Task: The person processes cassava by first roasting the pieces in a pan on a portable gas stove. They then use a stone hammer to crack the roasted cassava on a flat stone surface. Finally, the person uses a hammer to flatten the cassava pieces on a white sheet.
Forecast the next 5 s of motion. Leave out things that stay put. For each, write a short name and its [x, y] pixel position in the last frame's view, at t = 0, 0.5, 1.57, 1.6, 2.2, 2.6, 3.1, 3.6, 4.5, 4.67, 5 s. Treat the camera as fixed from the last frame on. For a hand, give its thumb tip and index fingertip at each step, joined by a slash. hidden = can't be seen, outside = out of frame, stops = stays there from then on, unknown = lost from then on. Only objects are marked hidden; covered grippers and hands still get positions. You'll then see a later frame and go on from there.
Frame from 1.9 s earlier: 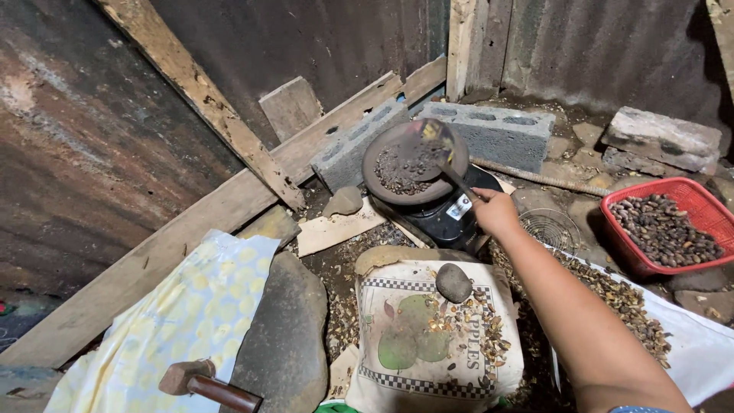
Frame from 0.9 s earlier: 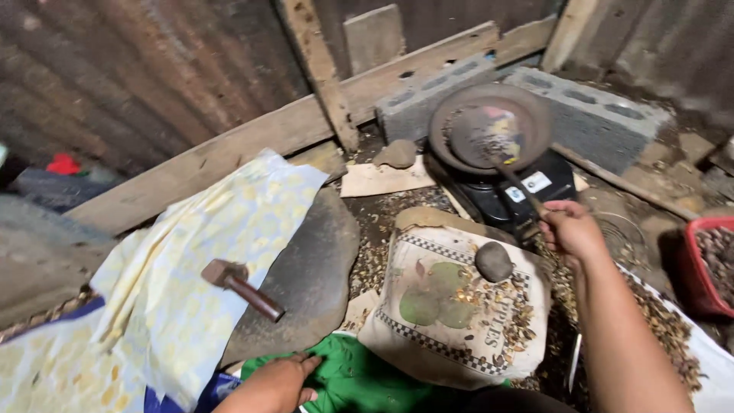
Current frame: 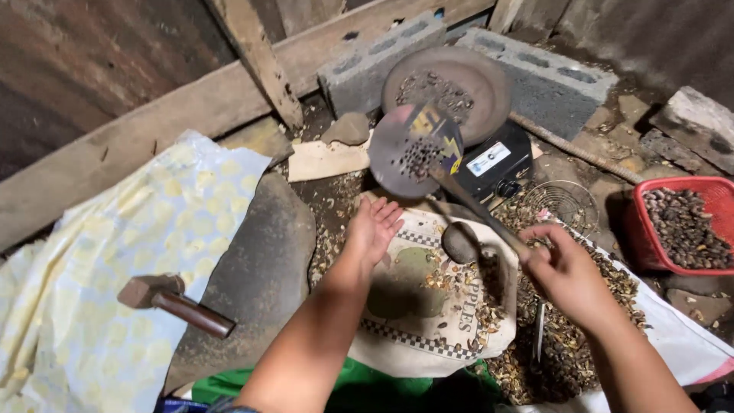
perforated metal skimmer with wooden handle: [438, 174] [513, 75] [480, 119] stops
round grey pounding stone: [460, 242] [460, 242] [460, 242] [460, 242] [447, 271] [433, 276] [421, 276] [418, 276] [407, 267] [414, 265] [399, 268]
left hand: [360, 198]/[385, 199] [417, 279]/[421, 269] [409, 284]/[410, 275] [408, 284]/[407, 274] [422, 295]/[420, 282] [403, 285]/[400, 277] [408, 285]/[401, 271] [400, 281]/[398, 277] [389, 277]/[392, 272] [398, 275]/[395, 271] [383, 282]/[380, 275]
right hand: [527, 257]/[523, 236] [537, 154]/[549, 139] [506, 167]/[513, 157] [502, 166]/[512, 153] [447, 287]/[452, 260] [430, 285]/[438, 262] [418, 291]/[423, 264] [419, 287]/[426, 264] [408, 281]/[413, 260] [415, 279]/[420, 257] [401, 279]/[402, 254]

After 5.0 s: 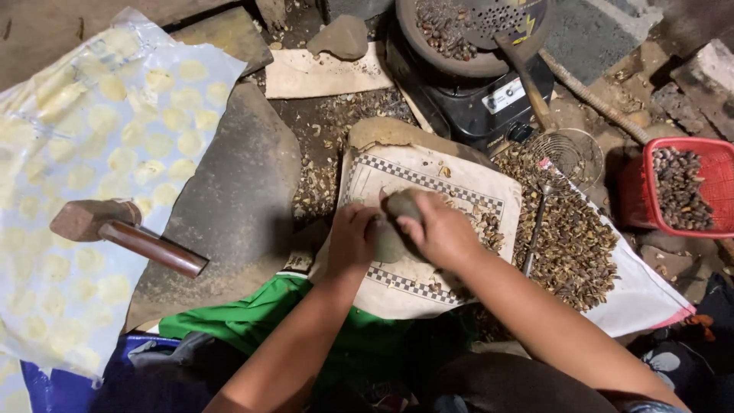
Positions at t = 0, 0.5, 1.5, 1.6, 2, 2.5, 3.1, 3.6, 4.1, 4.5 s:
round grey pounding stone: [401, 206] [400, 198] [444, 189] stops
iron hammer with brown handle: [119, 232] [119, 232] [119, 232] [119, 232] [119, 232] [119, 232] [119, 232] [109, 220] [187, 238] [61, 213]
left hand: [381, 220]/[378, 212] [380, 217]/[371, 197] [396, 229]/[371, 195] [395, 229]/[374, 196] [388, 220]/[391, 212] [395, 219]/[396, 216] [257, 172]/[268, 155] [74, 238]/[75, 224] [54, 259]/[44, 248] [139, 232]/[128, 219]
right hand: [405, 218]/[407, 191] [398, 216]/[401, 187] [437, 227]/[432, 208] [436, 238]/[435, 231] [418, 237]/[425, 231] [409, 228]/[413, 228] [414, 203]/[410, 184] [129, 244]/[153, 220] [202, 257]/[221, 240] [93, 239]/[101, 249]

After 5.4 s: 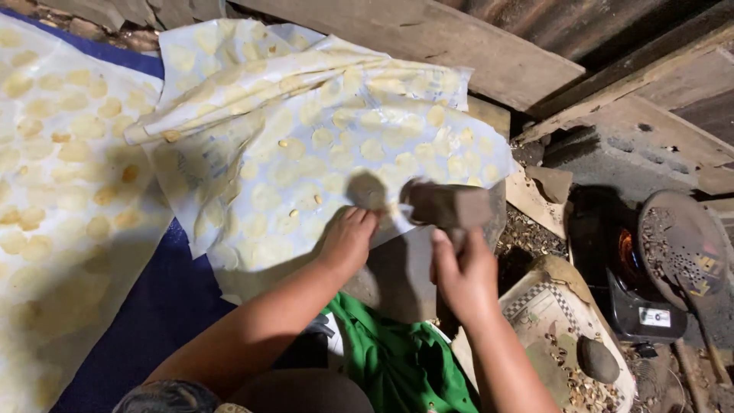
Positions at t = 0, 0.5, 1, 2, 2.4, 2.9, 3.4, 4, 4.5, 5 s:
iron hammer with brown handle: [450, 210] [406, 205] [406, 215] [369, 208] [436, 216] [389, 212] [379, 222] [429, 249] [391, 227] [358, 231]
left hand: [376, 224]/[375, 220] [321, 207]/[315, 193] [323, 206]/[324, 199] [300, 222]/[295, 215] [355, 235]/[346, 232] [245, 187]/[252, 179] [284, 148]/[290, 141] [345, 249]/[347, 227] [329, 301]/[336, 298] [309, 284]/[328, 278]
right hand: [434, 237]/[443, 256] [398, 232]/[417, 233] [392, 236]/[411, 242] [361, 224]/[383, 220] [413, 241]/[409, 262] [374, 239]/[399, 243] [367, 249]/[391, 251] [395, 260]/[389, 262] [377, 256]/[401, 260] [356, 255]/[374, 250]

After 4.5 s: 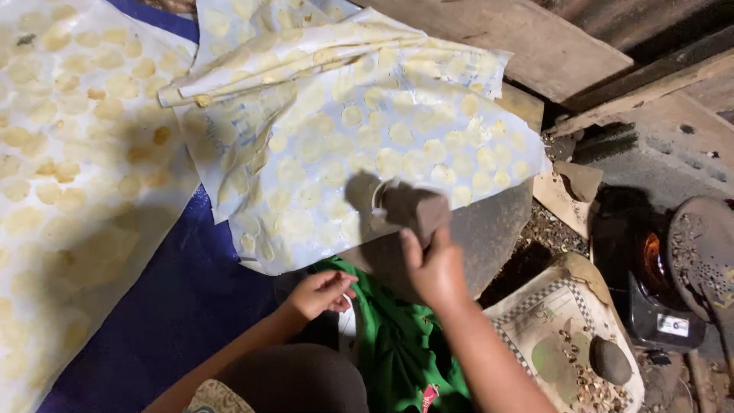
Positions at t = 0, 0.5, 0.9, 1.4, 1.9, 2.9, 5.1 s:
iron hammer with brown handle: [415, 213] [381, 215] [411, 241] [443, 269] [447, 267] hidden hidden
plastic sheet covered in flattened yellow chips: [344, 126] [344, 126] [359, 133] [348, 131] [356, 118] outside outside
left hand: [347, 281]/[353, 280] [329, 262]/[347, 259] [327, 232]/[359, 246] [322, 198]/[319, 229] [303, 184]/[302, 224] outside outside
right hand: [401, 240]/[424, 246] [380, 238]/[397, 235] [411, 263]/[425, 273] [483, 262]/[466, 257] [512, 173]/[498, 175] outside outside

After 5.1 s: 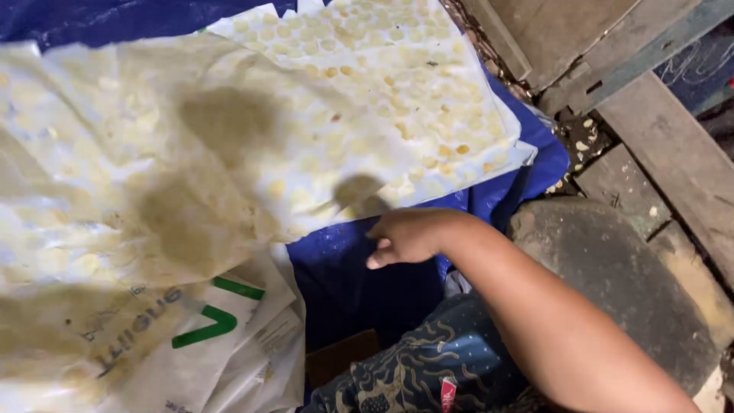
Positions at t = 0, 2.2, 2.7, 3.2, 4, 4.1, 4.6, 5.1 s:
iron hammer with brown handle: hidden hidden hidden hidden [497, 402] [498, 401] [522, 408] [522, 408]
plastic sheet covered in flattened yellow chips: [161, 172] [385, 178] stops
white plastic sack with blue and green print: [218, 327] outside [169, 382] [445, 233] [720, 283] [714, 279] outside outside
left hand: [92, 294]/[55, 281] [237, 361]/[218, 346] [158, 345]/[145, 332] [148, 110]/[179, 73] [556, 322]/[594, 282] [557, 330]/[593, 288] [601, 256]/[575, 264] [673, 46]/[688, 36]

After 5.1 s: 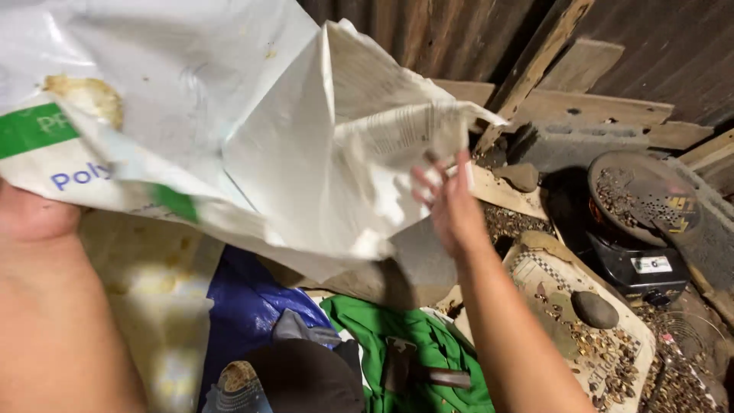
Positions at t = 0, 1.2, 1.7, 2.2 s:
white plastic sack with blue and green print: [247, 132] [474, 97] [329, 156] outside
left hand: [9, 141]/[49, 106] [259, 230]/[243, 207] [6, 46]/[10, 50] unknown

